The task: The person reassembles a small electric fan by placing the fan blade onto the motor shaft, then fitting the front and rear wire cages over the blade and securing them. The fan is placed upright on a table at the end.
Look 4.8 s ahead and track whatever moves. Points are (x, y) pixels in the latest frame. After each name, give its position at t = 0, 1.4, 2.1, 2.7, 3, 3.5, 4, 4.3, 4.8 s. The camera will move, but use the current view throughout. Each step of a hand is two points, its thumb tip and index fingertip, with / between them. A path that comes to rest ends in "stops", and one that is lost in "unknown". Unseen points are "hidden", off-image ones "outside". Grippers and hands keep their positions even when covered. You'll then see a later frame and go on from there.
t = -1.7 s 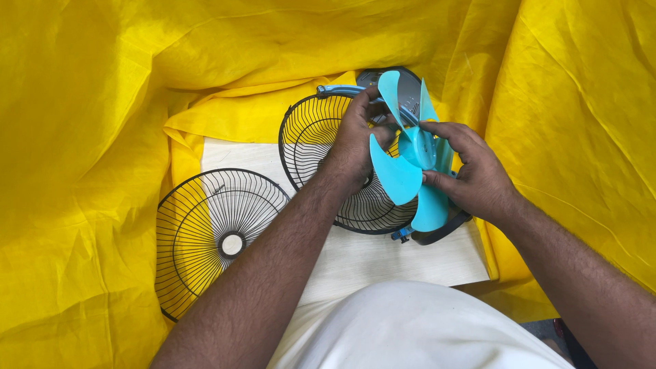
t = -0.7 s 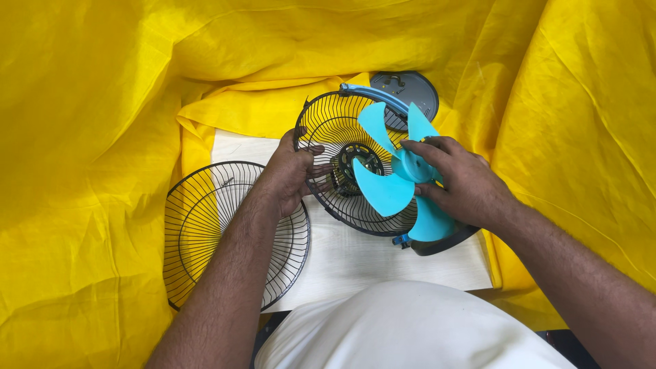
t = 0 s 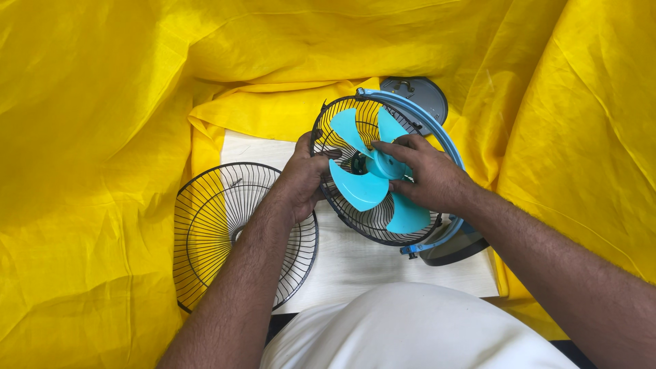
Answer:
left hand: (334, 161)/(316, 137) (313, 135)/(319, 138) stops
right hand: (389, 189)/(373, 143) (385, 194)/(382, 147) (383, 180)/(386, 138) (376, 188)/(383, 142) (386, 188)/(376, 138) (391, 161)/(402, 136) (392, 179)/(377, 147) (382, 192)/(368, 143) (377, 196)/(372, 149)

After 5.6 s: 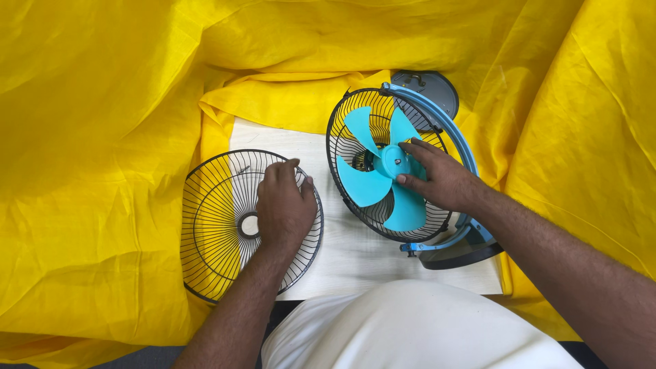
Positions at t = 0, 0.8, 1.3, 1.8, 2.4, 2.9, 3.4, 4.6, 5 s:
turquoise fan blade: (394, 161) (393, 161) (412, 165) (412, 165) (412, 165) (412, 165) (412, 165) (380, 167) (375, 166)
black wire front grille: (251, 225) (259, 119) (489, 44) (490, 89) (450, 146) (439, 152) (423, 153) (388, 161) (383, 163)
fan body with rear cage and blue stand: (395, 169) (395, 169) (395, 169) (395, 169) (395, 169) (403, 175) (400, 173) (378, 177) (374, 178)
left hand: (318, 181)/(294, 162) (289, 165)/(285, 133) (440, 144)/(467, 96) (438, 127)/(439, 106) (356, 99)/(356, 92) (348, 92)/(345, 92) (346, 95)/(336, 91) (355, 123)/(312, 117) (344, 126)/(304, 122)
right hand: (398, 178)/(402, 143) (396, 174)/(400, 142) (510, 76)/(451, 82) (559, 94)/(515, 110) (515, 135)/(489, 147) (494, 132)/(469, 144) (488, 148)/(456, 161) (447, 152)/(450, 174) (437, 148)/(442, 168)

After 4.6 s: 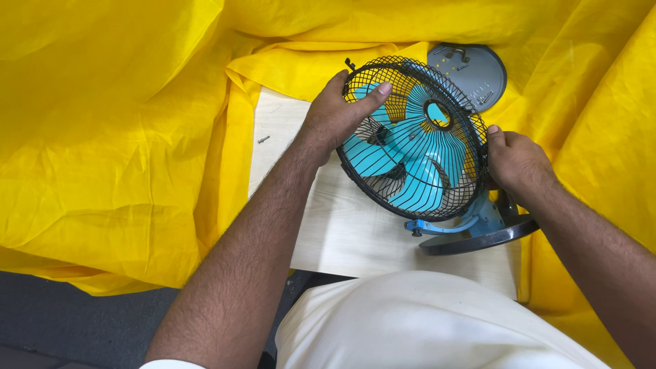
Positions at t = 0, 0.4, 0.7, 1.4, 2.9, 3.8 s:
turquoise fan blade: (408, 138) (403, 138) (400, 138) (395, 130) stops
black wire front grille: (418, 133) (411, 135) (410, 135) (401, 126) stops
fan body with rear cage and blue stand: (408, 151) (403, 151) (401, 151) (389, 146) stops
left hand: (384, 88)/(342, 80) (373, 90)/(333, 85) (336, 84)/(324, 91) (371, 165)/(328, 131) (377, 200)/(360, 187) (378, 199)/(365, 195)
right hand: (491, 127)/(492, 152) (479, 122)/(484, 145) (470, 123)/(486, 122) (410, 225)/(387, 139) (427, 203)/(393, 147) (424, 203)/(390, 150)

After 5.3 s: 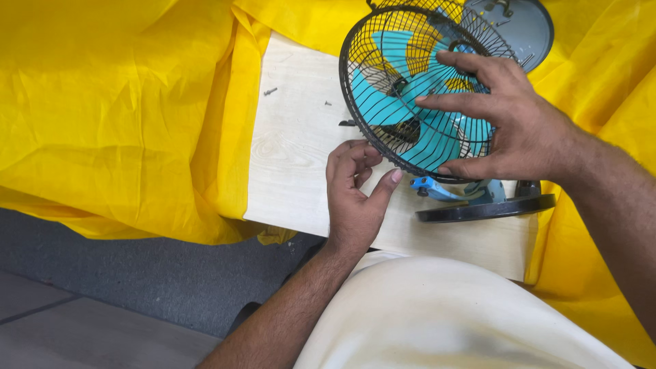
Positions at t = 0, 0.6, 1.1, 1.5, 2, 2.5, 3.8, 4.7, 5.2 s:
black wire front grille: (433, 84) (437, 75) (468, 80) (465, 81) (453, 81) (458, 79) stops
fan body with rear cage and blue stand: (418, 107) (423, 102) (451, 98) (447, 96) (436, 99) (438, 99) (443, 100) (437, 99) (437, 97)
left hand: (397, 175)/(376, 148) (391, 143)/(357, 120) (429, 165)/(436, 84) (393, 118)/(421, 84) (389, 137)/(382, 107) (366, 94)/(343, 58) (420, 21)/outside (360, 83)/(368, 59) (374, 101)/(360, 63)
right hand: (451, 173)/(424, 106) (455, 169)/(427, 94) (434, 178)/(449, 101) (439, 183)/(449, 102) (433, 181)/(444, 104) (421, 193)/(454, 69) (443, 188)/(444, 70) (438, 186)/(441, 68) (441, 184)/(440, 66)

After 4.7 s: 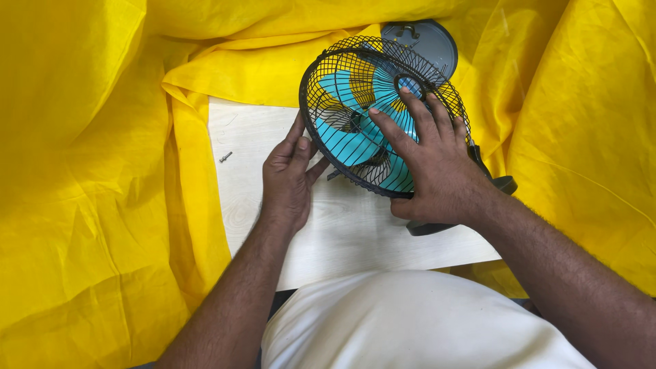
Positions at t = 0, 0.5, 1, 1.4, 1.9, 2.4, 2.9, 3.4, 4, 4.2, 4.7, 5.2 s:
left hand: (305, 136)/(306, 113) (323, 150)/(300, 118) (322, 154)/(294, 120) (323, 147)/(304, 120) (353, 179)/(327, 157) (379, 195)/(341, 164) (389, 201)/(348, 162) (347, 175)/(316, 160) (314, 123)/(285, 101) (276, 108)/(273, 93) (339, 133)/(285, 109) (306, 154)/(285, 138)
right hand: (401, 206)/(370, 108) (402, 204)/(369, 107) (402, 206)/(368, 108) (402, 204)/(367, 108) (401, 229)/(364, 113) (392, 217)/(360, 113) (395, 225)/(365, 111) (388, 222)/(363, 111) (384, 196)/(373, 105) (384, 184)/(374, 113) (365, 184)/(372, 112) (367, 185)/(373, 111)

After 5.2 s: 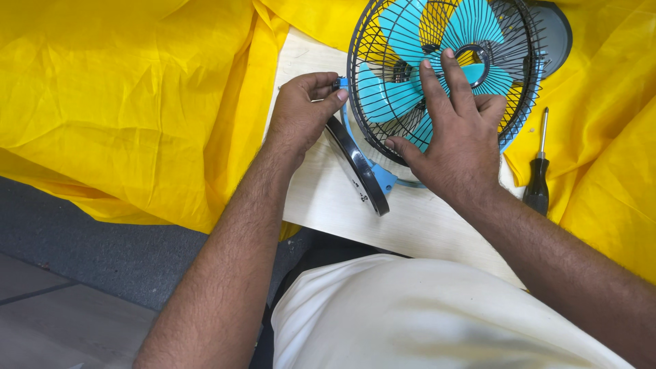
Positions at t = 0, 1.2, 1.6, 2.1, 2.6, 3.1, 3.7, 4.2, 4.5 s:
turquoise fan blade: (432, 75) (445, 80) (448, 78) (445, 74) (409, 74) (399, 67) (395, 68) stops
black wire front grille: (448, 72) (455, 76) (454, 75) (445, 74) (411, 66) (400, 57) stops
fan body with rear cage and blue stand: (426, 90) (439, 91) (443, 88) (438, 86) (414, 88) (408, 82) stops
left hand: (344, 97)/(332, 76) (428, 73)/(362, 2) (421, 77)/(356, 12) (422, 90)/(345, 23) (382, 91)/(306, 78) (366, 83)/(304, 90) stops
right hand: (394, 149)/(427, 66) (489, 129)/(525, 97) (519, 113)/(540, 101) (533, 103)/(531, 95) (521, 66)/(517, 53) (548, 40)/(515, 46) (516, 51)/(532, 15) (529, 37)/(535, 16) (509, 55)/(532, 40)

